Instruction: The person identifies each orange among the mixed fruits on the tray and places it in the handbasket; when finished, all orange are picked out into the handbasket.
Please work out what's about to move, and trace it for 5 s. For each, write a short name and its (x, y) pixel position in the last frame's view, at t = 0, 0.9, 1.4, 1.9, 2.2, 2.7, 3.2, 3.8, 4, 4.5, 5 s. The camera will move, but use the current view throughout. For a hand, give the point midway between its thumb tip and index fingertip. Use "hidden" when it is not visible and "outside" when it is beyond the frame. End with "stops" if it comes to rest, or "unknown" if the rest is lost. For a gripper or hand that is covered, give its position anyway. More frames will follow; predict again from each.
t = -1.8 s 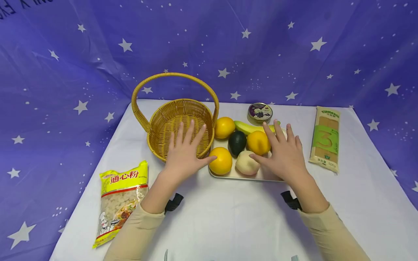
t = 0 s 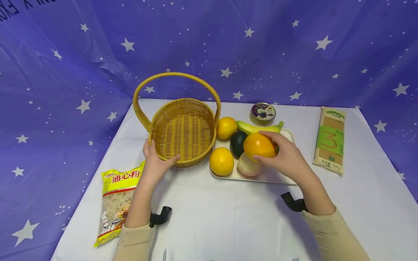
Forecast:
oval orange: (259, 146) (186, 139) (177, 150) stops
right hand: (256, 145) (182, 138) (176, 144) (181, 141) (195, 133) (248, 123) (271, 134) (263, 139) stops

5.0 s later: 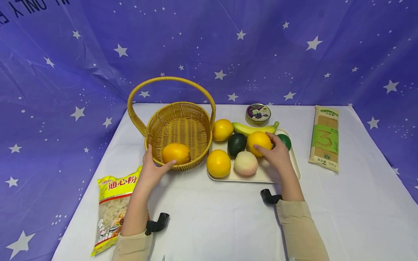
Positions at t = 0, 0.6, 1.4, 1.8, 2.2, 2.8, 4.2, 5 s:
round orange: (259, 144) (248, 137) (193, 130) (184, 130) (183, 132) (181, 134) stops
right hand: (261, 139) (249, 132) (191, 125) (181, 126) (179, 128) (177, 129) (214, 139) (212, 157)

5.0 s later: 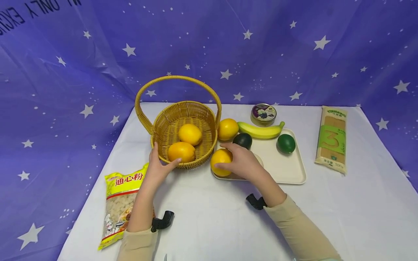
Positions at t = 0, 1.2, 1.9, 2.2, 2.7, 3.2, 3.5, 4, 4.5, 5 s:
round orange: (222, 162) (224, 156) (203, 141) stops
right hand: (217, 156) (218, 152) (198, 136) (195, 136) (198, 140) (204, 135) (218, 125) (226, 121) (224, 122) (223, 125)

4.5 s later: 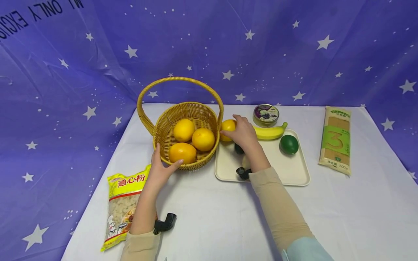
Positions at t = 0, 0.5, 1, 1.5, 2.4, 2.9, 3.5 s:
round orange: (228, 130) (228, 129) (228, 130) (232, 126) (214, 130) (181, 134) (170, 133)
right hand: (226, 123) (225, 126) (226, 127) (231, 124) (212, 126) (178, 131) (167, 130)

